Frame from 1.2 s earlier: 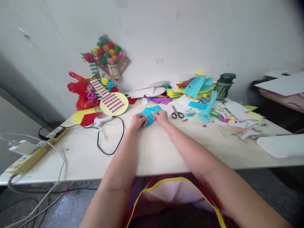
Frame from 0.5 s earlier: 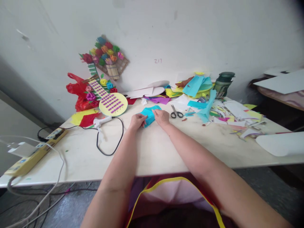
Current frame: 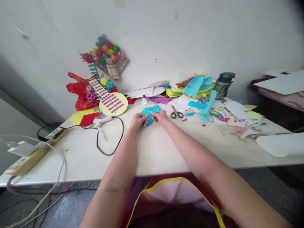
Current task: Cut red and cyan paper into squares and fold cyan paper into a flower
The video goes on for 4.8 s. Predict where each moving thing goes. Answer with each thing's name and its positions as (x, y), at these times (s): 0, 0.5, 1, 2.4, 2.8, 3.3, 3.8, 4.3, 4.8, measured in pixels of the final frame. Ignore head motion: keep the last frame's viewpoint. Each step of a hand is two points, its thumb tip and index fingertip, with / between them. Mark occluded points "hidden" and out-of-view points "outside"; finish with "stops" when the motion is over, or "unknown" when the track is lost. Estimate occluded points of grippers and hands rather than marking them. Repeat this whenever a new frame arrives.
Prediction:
cyan paper square: (151, 113) (151, 113) (151, 113) (151, 113) (151, 113) (152, 113) (158, 102) (149, 112) (149, 116)
small rolled cyan paper piece: (149, 117) (149, 116) (148, 115) (135, 113) (137, 113) (137, 113) hidden hidden hidden
left hand: (149, 115)/(147, 119) (148, 114)/(146, 119) (149, 116)/(146, 113) (133, 115)/(133, 114) (143, 115)/(144, 116) (143, 115)/(144, 116) (144, 114)/(142, 115) (136, 108)/(139, 108) (142, 112)/(140, 115)
right hand: (150, 111)/(153, 117) (150, 111)/(154, 116) (151, 111)/(154, 115) (151, 116)/(151, 116) (152, 122)/(147, 120) (150, 119)/(148, 121) (164, 103)/(164, 104) (157, 108)/(157, 109) (155, 109)/(155, 111)

